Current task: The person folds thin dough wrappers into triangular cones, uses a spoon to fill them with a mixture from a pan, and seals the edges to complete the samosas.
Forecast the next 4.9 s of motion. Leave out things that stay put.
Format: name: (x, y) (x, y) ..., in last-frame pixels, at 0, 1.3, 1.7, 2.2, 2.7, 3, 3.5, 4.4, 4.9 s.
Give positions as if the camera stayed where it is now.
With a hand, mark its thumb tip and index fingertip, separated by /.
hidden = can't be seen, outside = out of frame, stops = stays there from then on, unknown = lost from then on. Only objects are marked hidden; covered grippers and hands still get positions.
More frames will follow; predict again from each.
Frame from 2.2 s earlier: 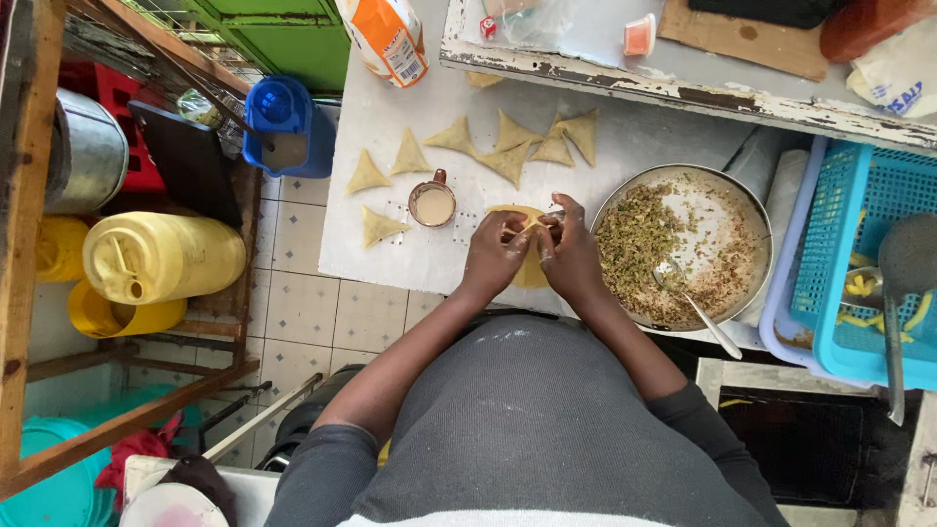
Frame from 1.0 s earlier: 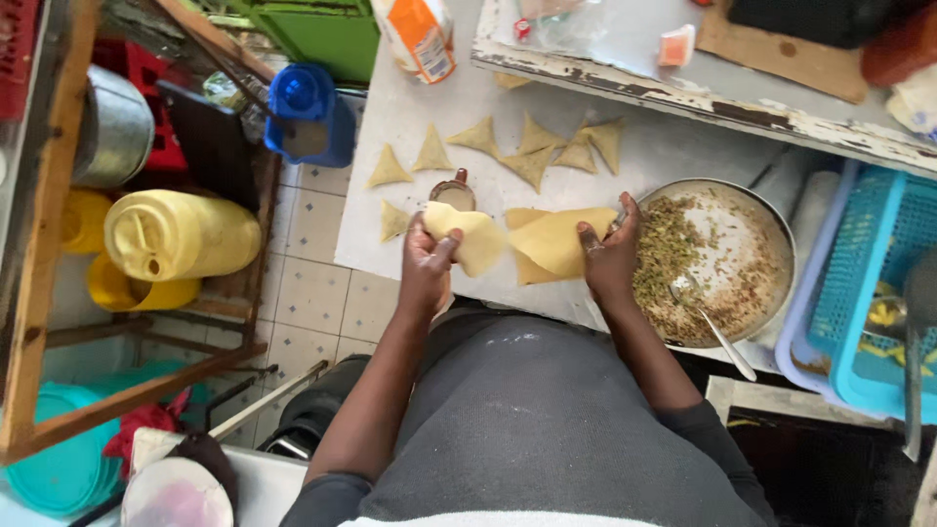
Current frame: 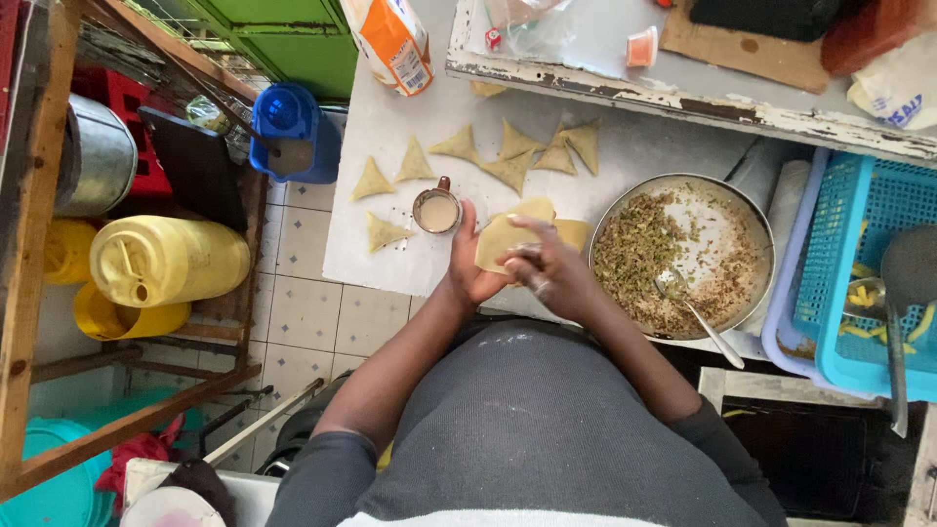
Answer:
thin pale dough wrapper: (511, 234) (459, 268) (512, 260) (538, 264) stops
thin pale dough wrapper: (571, 234) (532, 252) (587, 224) (511, 246) (527, 243) (531, 233) (534, 227) (517, 246) (542, 228)
left hand: (463, 203)/(536, 208) (451, 263)/(466, 238) (512, 250)/(527, 230) (469, 210)/(522, 203) (519, 231)/(535, 200) (526, 233)/(538, 200) (531, 232)/(534, 194) (494, 212)/(524, 199) (535, 237)/(534, 223)
right hand: (510, 277)/(514, 227) (549, 252)/(546, 208) (586, 234)/(598, 189) (547, 257)/(552, 216) (536, 231)/(557, 199) (548, 231)/(563, 204) (554, 225)/(568, 198) (534, 246)/(537, 214) (534, 232)/(545, 229)

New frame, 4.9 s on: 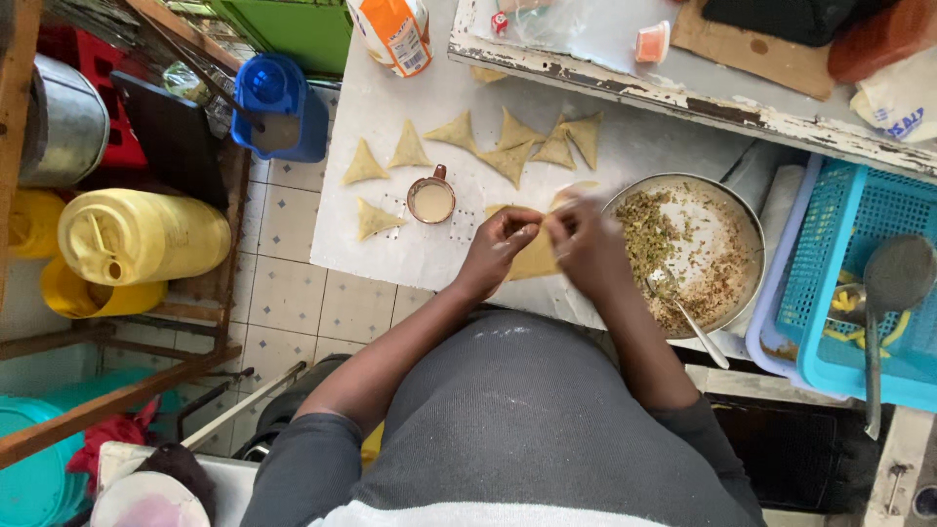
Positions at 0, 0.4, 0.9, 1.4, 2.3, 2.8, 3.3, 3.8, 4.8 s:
thin pale dough wrapper: (545, 227) (519, 215) (524, 212) (526, 214) (523, 226) (527, 225) stops
left hand: (537, 235)/(536, 221) (511, 247)/(511, 242) (517, 246)/(514, 244) (513, 244)/(512, 244) (503, 245)/(504, 246) (502, 236)/(504, 226) (521, 244)/(526, 232) (529, 229)/(525, 226) (527, 228)/(528, 215)
right hand: (537, 231)/(549, 228) (527, 240)/(538, 220) (527, 237)/(541, 223) (535, 238)/(549, 223) (539, 245)/(553, 227) (549, 243)/(560, 221) (542, 231)/(556, 209) (538, 232)/(544, 218) (543, 228)/(557, 211)

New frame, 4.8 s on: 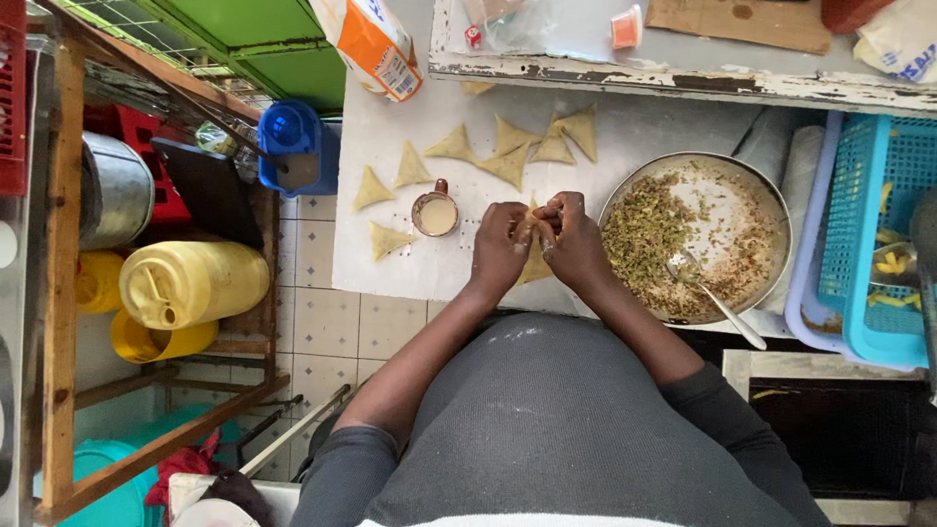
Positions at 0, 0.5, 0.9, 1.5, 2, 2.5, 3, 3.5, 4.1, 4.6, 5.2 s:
thin pale dough wrapper: (533, 224) (531, 215) (529, 232) (517, 221) (514, 223) (515, 223) (519, 234) (531, 230) (532, 226) (534, 241) (529, 241)
left hand: (527, 231)/(526, 218) (521, 231)/(515, 215) (526, 242)/(518, 214) (522, 254)/(524, 244) (506, 244)/(499, 237) (517, 253)/(509, 240) (515, 243)/(505, 232) (526, 234)/(519, 229) (523, 232)/(523, 232) stops
right hand: (544, 229)/(555, 210) (534, 235)/(554, 218) (543, 231)/(558, 215) (541, 240)/(555, 230) (526, 250)/(534, 235) (524, 254)/(537, 231) (545, 262)/(538, 230) (533, 244)/(546, 211) (546, 243)/(538, 211) (546, 226)/(555, 203) (543, 230)/(546, 206)

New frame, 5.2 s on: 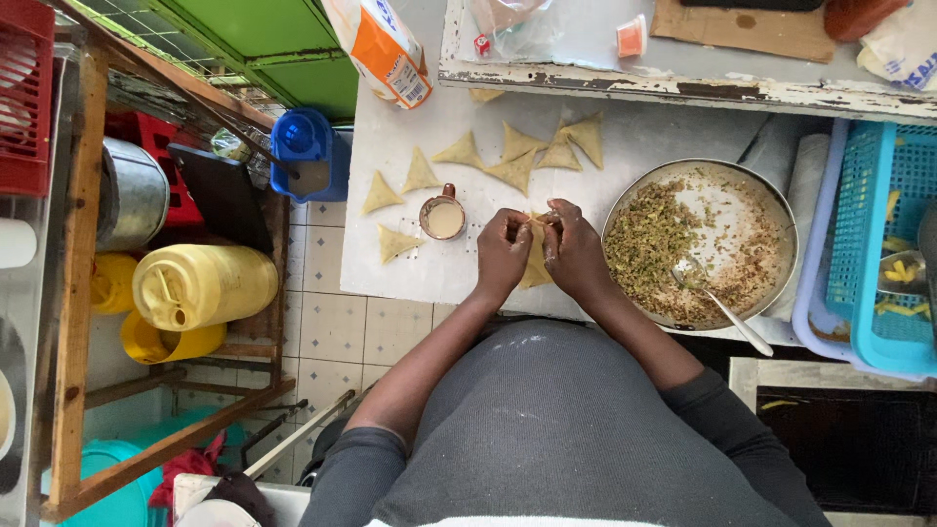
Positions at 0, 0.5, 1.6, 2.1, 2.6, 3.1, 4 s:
thin pale dough wrapper: (536, 243) (538, 247) (525, 241) (535, 236) (434, 255) (442, 238) (481, 238)
thin pale dough wrapper: hidden hidden (556, 237) (589, 247) (620, 252) (542, 247) (542, 247)
left hand: (524, 232)/(528, 229) (529, 231)/(530, 228) (529, 221)/(523, 226) (524, 234)/(521, 217) (414, 254)/(405, 236) (427, 231)/(425, 215) (466, 229)/(486, 212)
right hand: (549, 233)/(552, 208) (555, 227)/(562, 201) (558, 225)/(582, 198) (616, 243)/(644, 232) (634, 252)/(665, 235) (595, 251)/(632, 239) (498, 260)/(516, 246)

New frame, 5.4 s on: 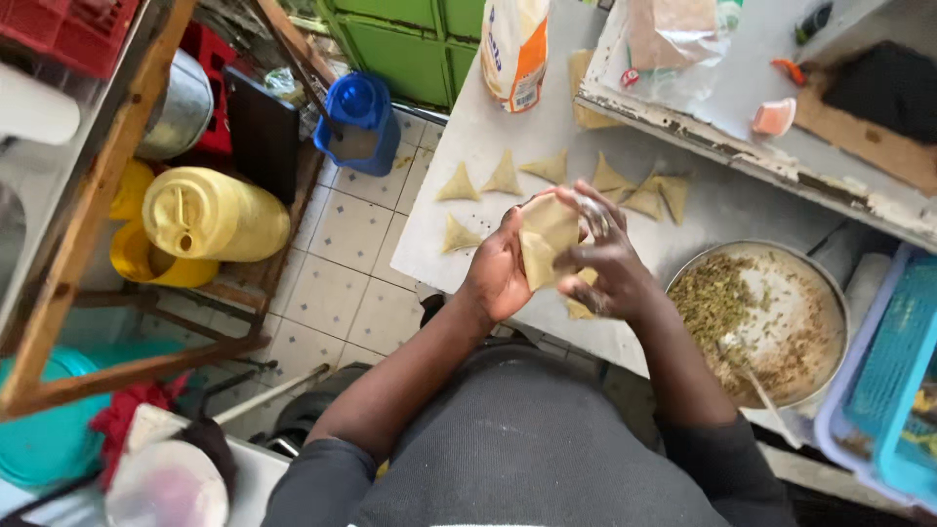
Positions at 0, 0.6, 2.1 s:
thin pale dough wrapper: (546, 239) (595, 249) (569, 248)
left hand: (522, 206)/(555, 196) (558, 225)/(586, 201) (562, 235)/(574, 173)
right hand: (562, 304)/(555, 276) (588, 331)/(579, 270) (587, 249)/(592, 222)

